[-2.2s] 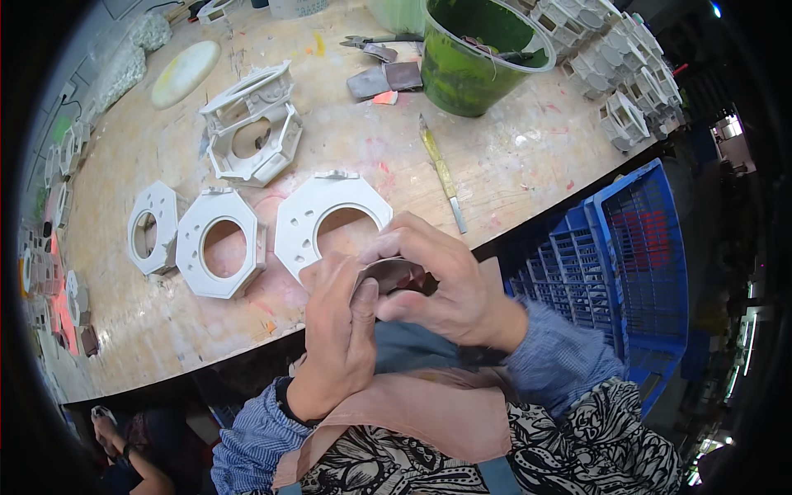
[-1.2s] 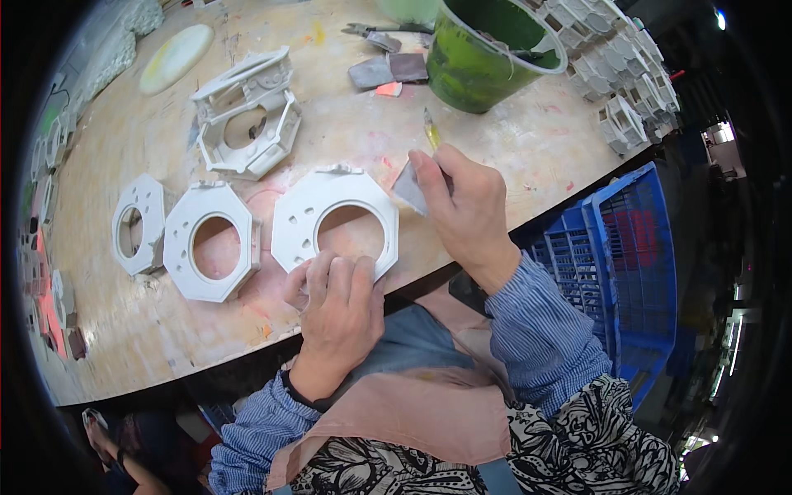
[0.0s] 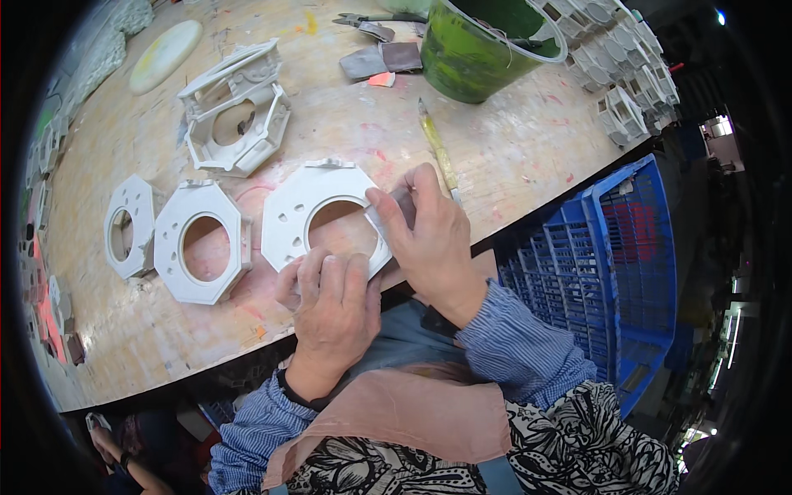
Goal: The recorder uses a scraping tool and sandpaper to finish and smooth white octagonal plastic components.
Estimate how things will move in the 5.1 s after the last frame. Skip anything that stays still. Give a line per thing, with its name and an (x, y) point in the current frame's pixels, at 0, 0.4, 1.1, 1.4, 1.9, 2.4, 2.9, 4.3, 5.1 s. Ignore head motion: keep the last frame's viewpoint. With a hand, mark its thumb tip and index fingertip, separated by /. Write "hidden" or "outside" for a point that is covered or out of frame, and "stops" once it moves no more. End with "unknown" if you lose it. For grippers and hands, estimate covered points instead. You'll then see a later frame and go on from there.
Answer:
white octagonal plastic frame: (325, 219) (325, 217) (324, 218) (326, 217) (322, 218) (326, 218) (322, 221) (299, 233) (321, 222)
folded grey sandpaper: (390, 214) (395, 176) (394, 174) (436, 185) (381, 217) (412, 205) (399, 229) (269, 205) (348, 183)
left hand: (372, 280)/(362, 257) (371, 278)/(360, 261) (366, 278)/(358, 264) (366, 274)/(357, 259) (365, 277)/(357, 263) (365, 277)/(357, 263) (372, 280)/(362, 267) (357, 295)/(360, 277) (368, 288)/(369, 252)
right hand: (379, 188)/(402, 185) (384, 163)/(396, 152) (390, 161)/(402, 147) (430, 166)/(431, 152) (382, 193)/(378, 180) (407, 186)/(410, 172) (392, 217)/(388, 203) (288, 232)/(266, 201) (354, 194)/(351, 182)

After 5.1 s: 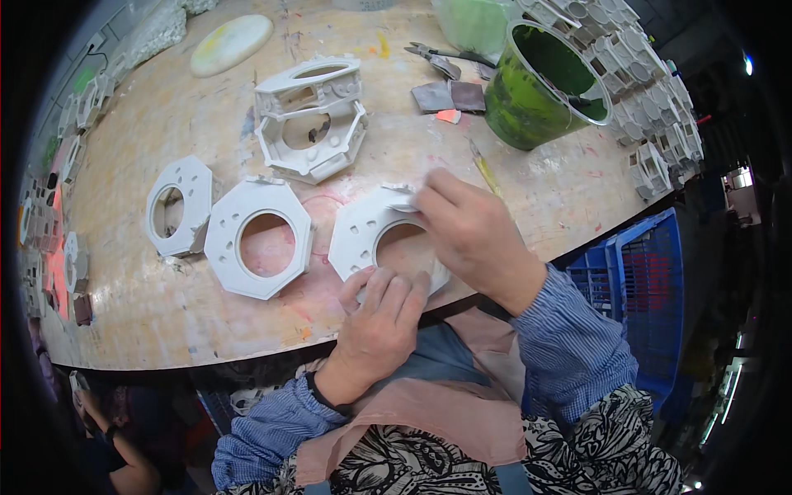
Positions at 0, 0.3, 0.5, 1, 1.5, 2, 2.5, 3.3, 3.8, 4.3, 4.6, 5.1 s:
white octagonal plastic frame: (386, 239) (389, 241) (374, 243) (376, 242) (404, 237) (389, 238) (386, 235) (380, 235) stops
folded grey sandpaper: (417, 208) (421, 211) (362, 194) (372, 204) (456, 210) (419, 243) (488, 173) (438, 231) (454, 195) (458, 244) (467, 236) (453, 229)
left hand: (412, 305)/(422, 273) (409, 307)/(421, 276) (410, 309)/(424, 276) (408, 308)/(425, 276) (362, 290)/(380, 262) (409, 308)/(419, 274) (363, 301)/(389, 274) (409, 291)/(399, 234) stops
right hand: (420, 218)/(421, 208) (439, 228)/(435, 217) (394, 215)/(388, 200) (391, 225)/(382, 211) (451, 219)/(444, 199) (426, 250)/(423, 239) (478, 181)/(492, 173) (421, 221)/(444, 226) (441, 190)/(458, 185) (445, 233)/(461, 246) (461, 217)/(464, 233) (440, 218)/(448, 231)

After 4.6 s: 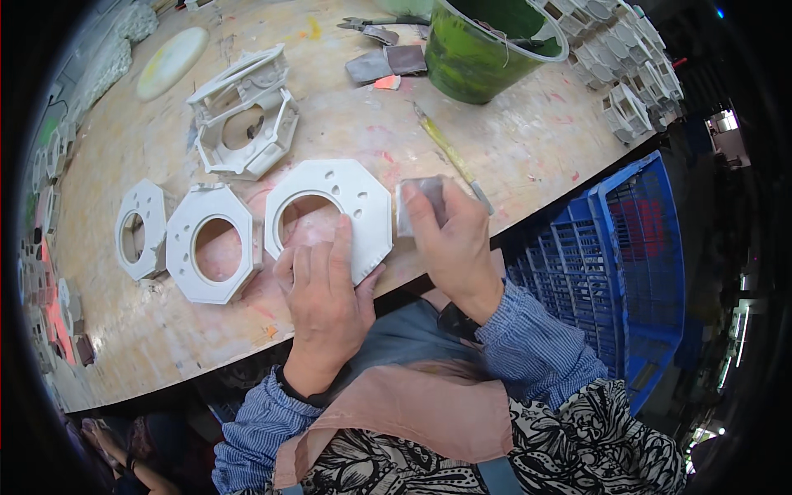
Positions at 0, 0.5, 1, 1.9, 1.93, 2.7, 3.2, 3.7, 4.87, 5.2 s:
white octagonal plastic frame: (328, 219) (323, 217) (326, 215) (331, 224) (328, 225) (338, 229) stops
folded grey sandpaper: (420, 204) (405, 199) (396, 175) (392, 204) (388, 194) (405, 177) (394, 204) (411, 190) (423, 162) (439, 184)
left hand: (372, 271)/(342, 214) (371, 268)/(340, 212) (371, 268)/(341, 213) (366, 281)/(346, 224) (366, 282)/(347, 223) (369, 293)/(359, 233) (371, 290)/(358, 232) (371, 290)/(358, 232) (367, 287)/(320, 212) (367, 286)/(321, 212)
right hand: (408, 184)/(417, 201) (389, 190)/(401, 202) (377, 165)/(394, 184) (374, 204)/(397, 200) (373, 192)/(395, 188) (386, 176)/(411, 178) (374, 211)/(399, 208) (386, 183)/(404, 197) (375, 213)/(403, 201) (418, 181)/(441, 186)

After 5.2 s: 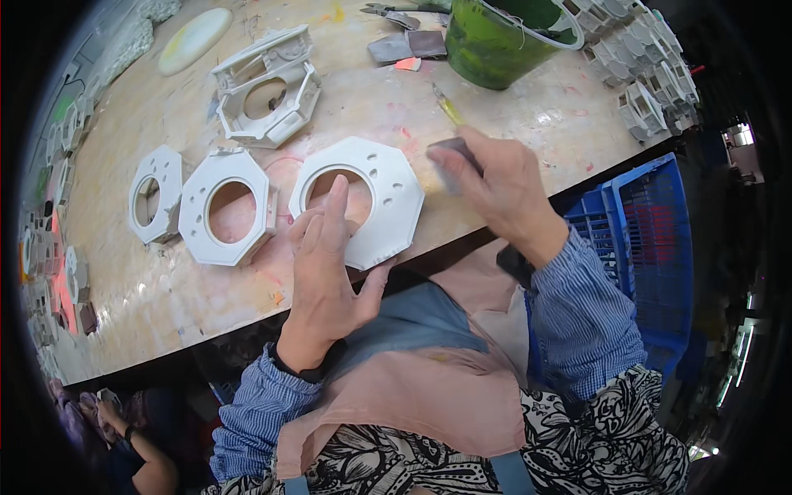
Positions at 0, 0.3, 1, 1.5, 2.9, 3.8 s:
folded grey sandpaper: (453, 161) (457, 156) (343, 240) (383, 210) (383, 196) (355, 232)
left hand: (378, 261)/(337, 180) (370, 268)/(333, 185) (353, 266)/(337, 211) stops
right hand: (433, 156)/(455, 164) (436, 170)/(457, 165) (370, 248)/(358, 241) (395, 218)/(398, 211) (383, 220)/(405, 200) (369, 249)/(367, 218)

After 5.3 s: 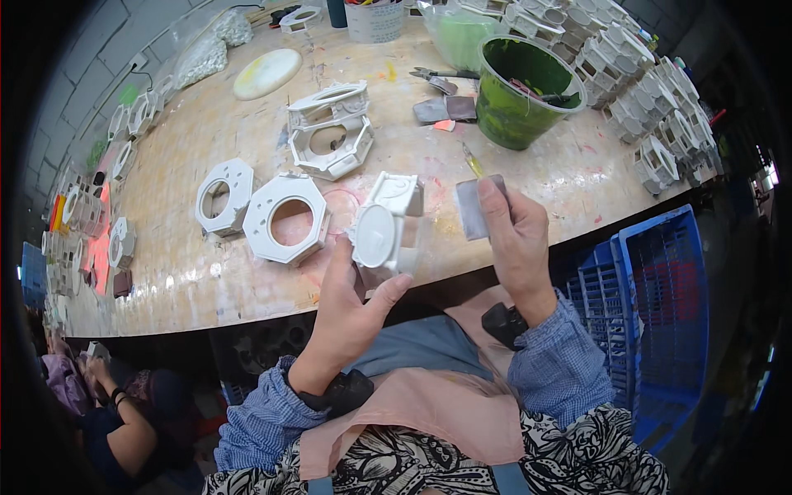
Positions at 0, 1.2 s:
white octagonal plastic frame: (387, 226) (364, 248)
folded grey sandpaper: (479, 207) (457, 204)
left hand: (409, 278)/(385, 232) (373, 277)/(348, 236)
right hand: (478, 184)/(464, 203) (489, 200)/(490, 172)

